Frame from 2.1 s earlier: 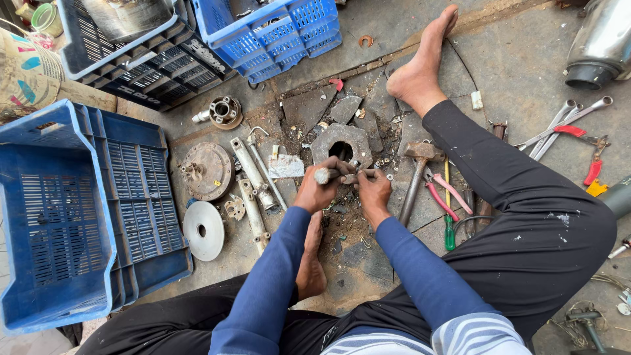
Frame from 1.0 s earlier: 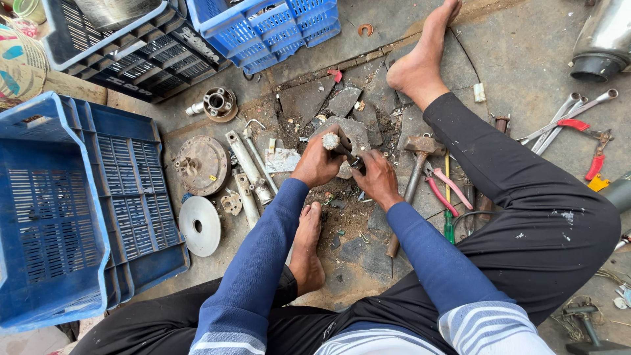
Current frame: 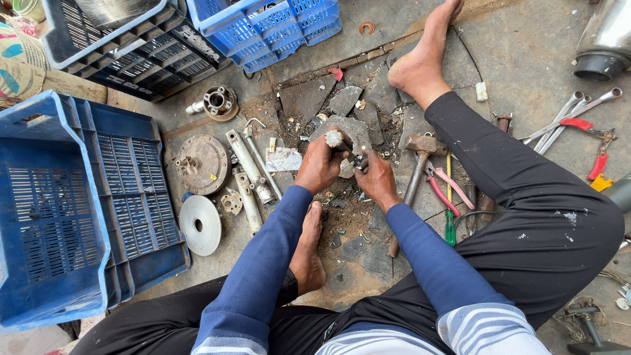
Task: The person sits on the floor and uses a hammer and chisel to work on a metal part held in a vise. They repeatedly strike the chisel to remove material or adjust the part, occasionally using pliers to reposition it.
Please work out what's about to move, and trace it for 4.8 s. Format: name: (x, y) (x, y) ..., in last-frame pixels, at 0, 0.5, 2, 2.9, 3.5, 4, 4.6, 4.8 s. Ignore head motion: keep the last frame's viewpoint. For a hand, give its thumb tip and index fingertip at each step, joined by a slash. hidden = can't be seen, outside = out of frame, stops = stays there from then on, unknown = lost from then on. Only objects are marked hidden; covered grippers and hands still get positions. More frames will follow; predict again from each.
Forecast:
steel chisel with mushroomed head: (341, 145) (344, 146) (357, 147) (373, 158) (368, 154) (364, 152) (345, 138) (341, 139)
wooden-handled hammer: (416, 178) (416, 178) (416, 178) (410, 182) (441, 214) (444, 210) (406, 212) (402, 202)
left hand: (345, 150)/(346, 145) (345, 152)/(348, 143) (361, 157)/(359, 133) (370, 163)/(377, 149) (365, 163)/(373, 142) (366, 160)/(371, 136) (350, 149)/(350, 142) (347, 150)/(347, 144)
right hand: (355, 170)/(361, 155) (356, 170)/(359, 156) (357, 169)/(359, 157) (402, 173)/(417, 168) (418, 220)/(418, 210) (424, 206)/(439, 170) (392, 200)/(395, 202) (391, 193)/(391, 196)

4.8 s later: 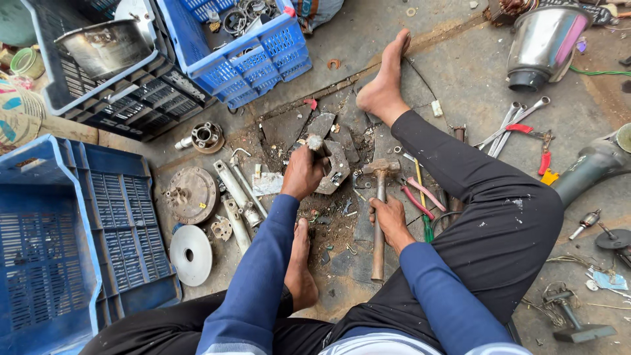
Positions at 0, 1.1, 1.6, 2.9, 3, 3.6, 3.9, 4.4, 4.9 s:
right hand: (370, 199)/(371, 202) (336, 186)/(340, 182) (337, 186)/(339, 180) (335, 183)/(336, 178) stops

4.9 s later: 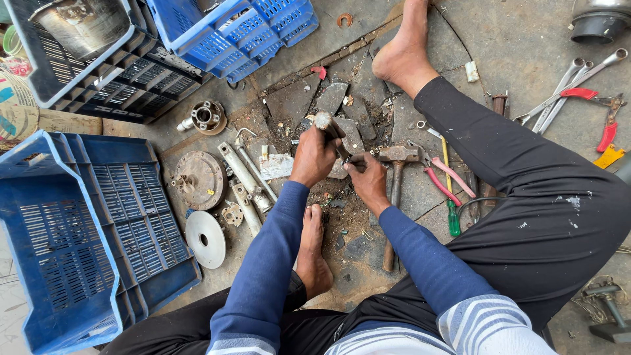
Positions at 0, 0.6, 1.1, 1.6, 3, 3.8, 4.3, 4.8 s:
steel chisel with mushroomed head: (334, 136) (328, 139) (327, 142) (326, 141) (327, 138) (338, 146) (341, 152) (342, 157)
wooden-handled hammer: (395, 192) (395, 192) (395, 192) (395, 192) (395, 192) (407, 204) (414, 187) (414, 208)
left hand: (335, 140)/(335, 135) (333, 140)/(333, 139) (331, 145)/(333, 142) (330, 143)/(326, 134) (331, 141)/(327, 135) (340, 150)/(336, 151) (340, 159)/(344, 150) (343, 163)/(345, 143)
right hand: (346, 166)/(351, 162) (344, 171)/(349, 166) (345, 169)/(349, 164) (348, 167)/(352, 161) (373, 167)/(380, 157) (395, 195)/(395, 196) (400, 213)/(414, 159) (400, 231)/(408, 180)

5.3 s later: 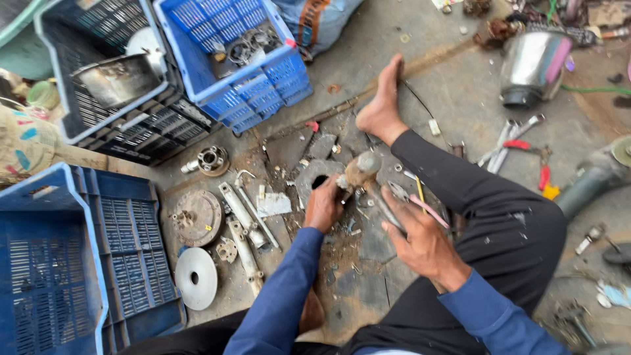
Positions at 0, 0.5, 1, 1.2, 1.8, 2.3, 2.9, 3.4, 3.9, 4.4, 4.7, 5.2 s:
steel chisel with mushroomed head: (344, 187) (327, 174) (322, 178) (323, 180) (324, 184) (327, 186) (328, 186) (330, 186) (329, 183) (311, 178) stops
wooden-handled hammer: (389, 212) (415, 221) (402, 234) (401, 242) (399, 243) (398, 241) (397, 242) (397, 242) (392, 239) (372, 223) (369, 225) (371, 228)
left hand: (346, 190)/(346, 172) (328, 179)/(330, 173) (331, 178)/(327, 176) (334, 181)/(330, 178) (334, 182)/(331, 181) (336, 184)/(332, 182) (335, 186)/(335, 183) (339, 185)/(336, 181) (338, 183)/(335, 181) (318, 177)/(316, 175) (322, 179)/(319, 176) (316, 179)/(314, 176)
right hand: (385, 223)/(382, 184) (401, 225)/(409, 188) (391, 230)/(398, 206) (390, 232)/(393, 213) (388, 233)/(396, 216) (385, 233)/(393, 215) (384, 234)/(390, 215) (384, 234)/(391, 216) (378, 235)/(384, 213) (360, 222)/(364, 201) stops

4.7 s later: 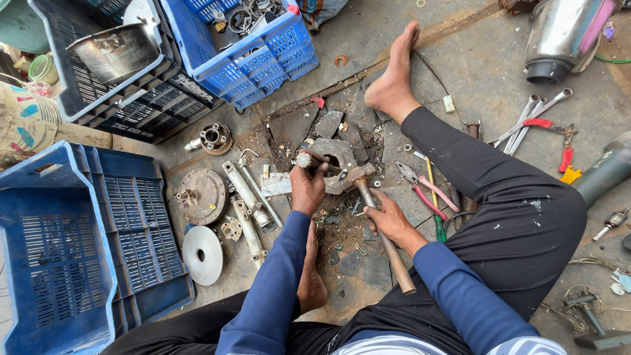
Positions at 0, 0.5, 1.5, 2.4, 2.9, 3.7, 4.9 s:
steel chisel with mushroomed head: (317, 165) (314, 166) (317, 162) (346, 181) (341, 178) (312, 166) (322, 161)
wooden-handled hammer: (375, 213) (376, 215) (377, 217) (409, 220) (415, 219) (395, 238) (388, 229)
left hand: (326, 165)/(323, 161) (320, 164)/(318, 161) (321, 160)/(316, 158) (350, 181)/(349, 172) (352, 183)/(346, 174) (311, 159)/(303, 155) (326, 159)/(319, 156)
right hand: (365, 211)/(368, 190) (366, 213)/(371, 192) (369, 215)/(374, 193) (403, 233)/(415, 192) (405, 221)/(413, 182) (390, 233)/(411, 218) (345, 187)/(344, 192)

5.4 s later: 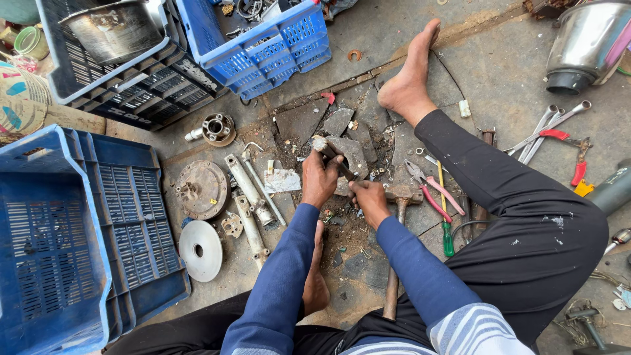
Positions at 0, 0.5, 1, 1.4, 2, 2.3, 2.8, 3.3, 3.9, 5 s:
steel chisel with mushroomed head: (333, 159) (332, 157) (328, 160) (323, 164) (322, 166) (328, 168) stops
left hand: (339, 157)/(334, 152) (340, 155)/(332, 154) (335, 158)/(327, 161) (328, 162)/(321, 155) (326, 165)/(319, 158) (335, 166)/(330, 161) (338, 169)/(333, 164) stops
right hand: (351, 185)/(350, 189) (358, 187)/(359, 170) stops

